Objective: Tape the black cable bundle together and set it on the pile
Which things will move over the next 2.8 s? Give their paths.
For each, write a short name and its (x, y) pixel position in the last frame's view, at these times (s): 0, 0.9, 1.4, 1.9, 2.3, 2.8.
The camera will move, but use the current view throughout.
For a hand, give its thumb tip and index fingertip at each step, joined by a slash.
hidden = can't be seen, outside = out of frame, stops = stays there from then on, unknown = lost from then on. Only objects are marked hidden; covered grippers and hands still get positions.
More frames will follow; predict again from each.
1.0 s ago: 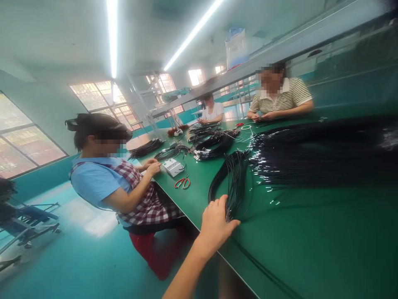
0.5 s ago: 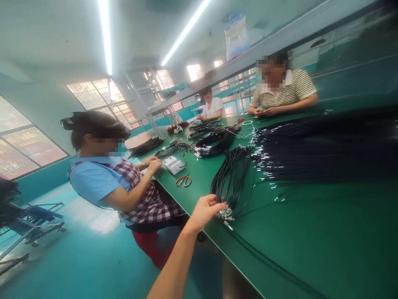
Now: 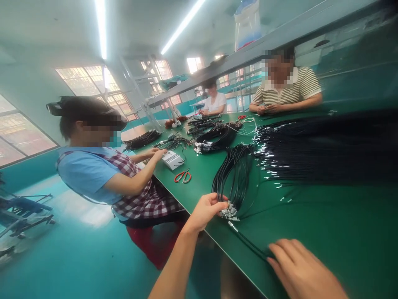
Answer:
black cable bundle with metal connectors: (230, 204) (225, 208) (225, 209) (227, 208) (234, 209) (241, 202)
left hand: (231, 204)/(229, 202) (222, 206)/(221, 205) (223, 207)/(220, 207) (228, 210)/(227, 207) (245, 232)/(236, 198) (244, 220)/(241, 194)

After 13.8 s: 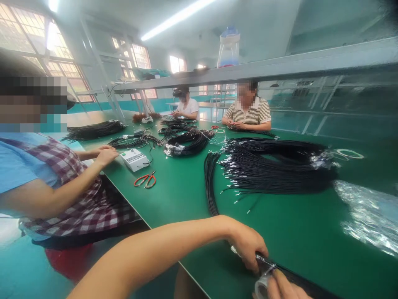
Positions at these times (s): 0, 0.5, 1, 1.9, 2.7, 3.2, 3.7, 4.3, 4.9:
black cable bundle with metal connectors: (258, 261) (257, 256) (260, 259) (252, 259) (251, 254) (241, 252) (247, 260) (252, 257) (250, 261)
roll of clear tape: hidden (254, 278) (265, 280) (263, 245) (257, 233) (247, 274) (255, 283) (258, 261) (262, 242)
left hand: (253, 276)/(254, 267) (250, 273)/(254, 264) (256, 294)/(253, 266) (247, 260)/(248, 255) (263, 279)/(265, 263) (236, 287)/(244, 268) outside/(244, 271) (258, 293)/(254, 248) (250, 269)/(251, 248)

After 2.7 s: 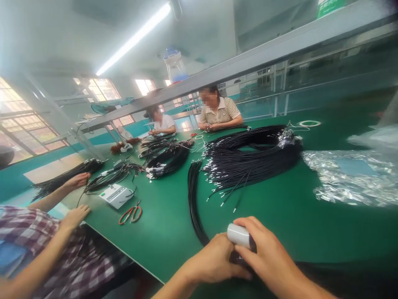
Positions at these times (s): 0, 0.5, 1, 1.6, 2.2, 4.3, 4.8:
black cable bundle with metal connectors: (239, 259) (229, 261) (238, 266) (242, 262) (242, 266) (258, 273) (252, 258)
roll of clear tape: (239, 235) (236, 285) (247, 290) (246, 265) (245, 243) hidden hidden
left hand: (253, 283)/(253, 264) outside/(235, 277) outside/(238, 280) (253, 298)/(242, 251) (245, 275)/(240, 252) outside/(250, 271) (260, 261)/(248, 255)

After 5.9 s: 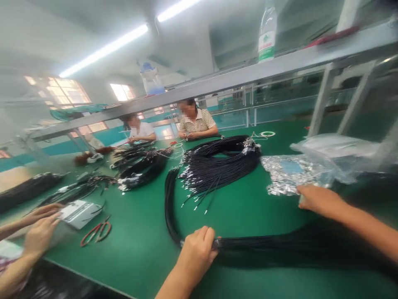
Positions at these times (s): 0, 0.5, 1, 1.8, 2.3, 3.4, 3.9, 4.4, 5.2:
black cable bundle with metal connectors: (215, 244) (212, 224) (214, 223) (212, 231) (213, 237) (210, 246) (209, 247) (213, 255) (211, 256)
left hand: (210, 239)/(212, 244) (211, 228)/(209, 228) (225, 236)/(210, 230) (208, 246)/(213, 238) (207, 254)/(214, 245) (219, 238)/(216, 236) (217, 239)/(217, 233) (216, 236)/(215, 234) (212, 237)/(211, 236)
right hand: (301, 200)/(299, 194) (214, 251)/(213, 249) (210, 244)/(211, 245) (213, 248)/(212, 241) (217, 243)/(216, 247) (217, 241)/(216, 242) (216, 240)/(216, 239) (223, 243)/(226, 252) (215, 242)/(220, 248)

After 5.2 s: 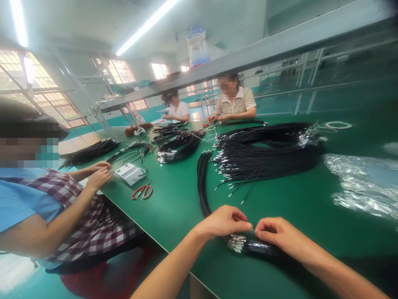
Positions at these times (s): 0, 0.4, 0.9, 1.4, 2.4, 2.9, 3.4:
black cable bundle with metal connectors: (250, 246) (251, 245) (252, 244) (252, 245) (253, 245) (254, 248) (258, 262)
left hand: (253, 228)/(249, 225) (251, 228)/(252, 232) (250, 225)/(252, 224) (246, 227)/(249, 221) (254, 225)/(251, 226) (255, 230)/(252, 232) (253, 267)/(258, 275)
right hand: (256, 234)/(260, 242) (256, 232)/(259, 239) (254, 225)/(256, 234) (252, 220)/(255, 229) (255, 222)/(257, 228) (263, 229)/(263, 239) (274, 271)/(271, 282)

